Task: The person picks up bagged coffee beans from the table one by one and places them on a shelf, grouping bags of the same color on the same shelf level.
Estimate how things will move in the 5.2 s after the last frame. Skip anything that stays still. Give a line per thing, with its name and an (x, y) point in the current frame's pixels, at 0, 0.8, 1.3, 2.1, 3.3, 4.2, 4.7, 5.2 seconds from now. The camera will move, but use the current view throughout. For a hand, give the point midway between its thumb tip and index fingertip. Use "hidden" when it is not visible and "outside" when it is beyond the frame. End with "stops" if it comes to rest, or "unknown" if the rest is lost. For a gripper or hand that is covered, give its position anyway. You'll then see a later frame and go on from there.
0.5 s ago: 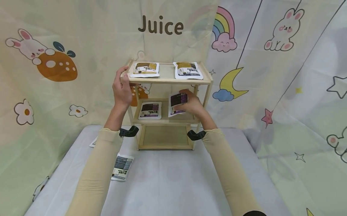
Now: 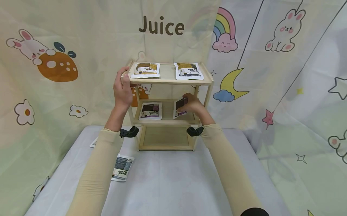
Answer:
right hand: (181, 103) (182, 108) (181, 108) (181, 109) (177, 100) (223, 75) (217, 74) (212, 72)

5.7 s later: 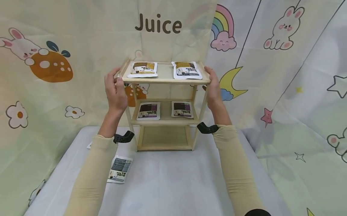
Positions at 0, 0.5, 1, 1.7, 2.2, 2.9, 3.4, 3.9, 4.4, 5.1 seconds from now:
blue-labeled coffee bag: (119, 170) (119, 170) (119, 170) (119, 170) (120, 168) (122, 168) (134, 164) (146, 152) (154, 139) (155, 133)
left hand: (120, 73) (116, 93) (116, 128) (116, 159) (120, 167) (125, 167) (137, 162) (150, 151) (158, 139) (157, 131)

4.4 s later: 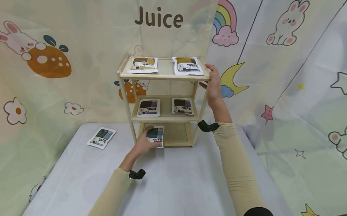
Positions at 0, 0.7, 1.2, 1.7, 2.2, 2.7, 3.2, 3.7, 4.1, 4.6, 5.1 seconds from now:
left hand: (158, 135) (158, 128) (156, 130) (156, 131) (157, 133) (156, 132) (159, 137) (144, 154) (115, 150) (97, 140) (99, 137)

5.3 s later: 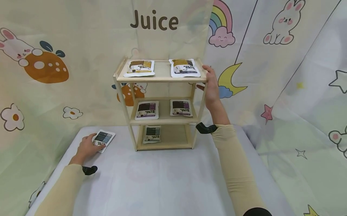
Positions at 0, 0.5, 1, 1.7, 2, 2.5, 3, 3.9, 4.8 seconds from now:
blue-labeled coffee bag: (102, 140) (101, 142) (101, 145) (113, 155) (125, 160) (140, 158) (156, 149) (174, 134) (176, 132)
left hand: (99, 140) (99, 142) (103, 144) (114, 154) (126, 159) (143, 158) (159, 148) (176, 131) (179, 130)

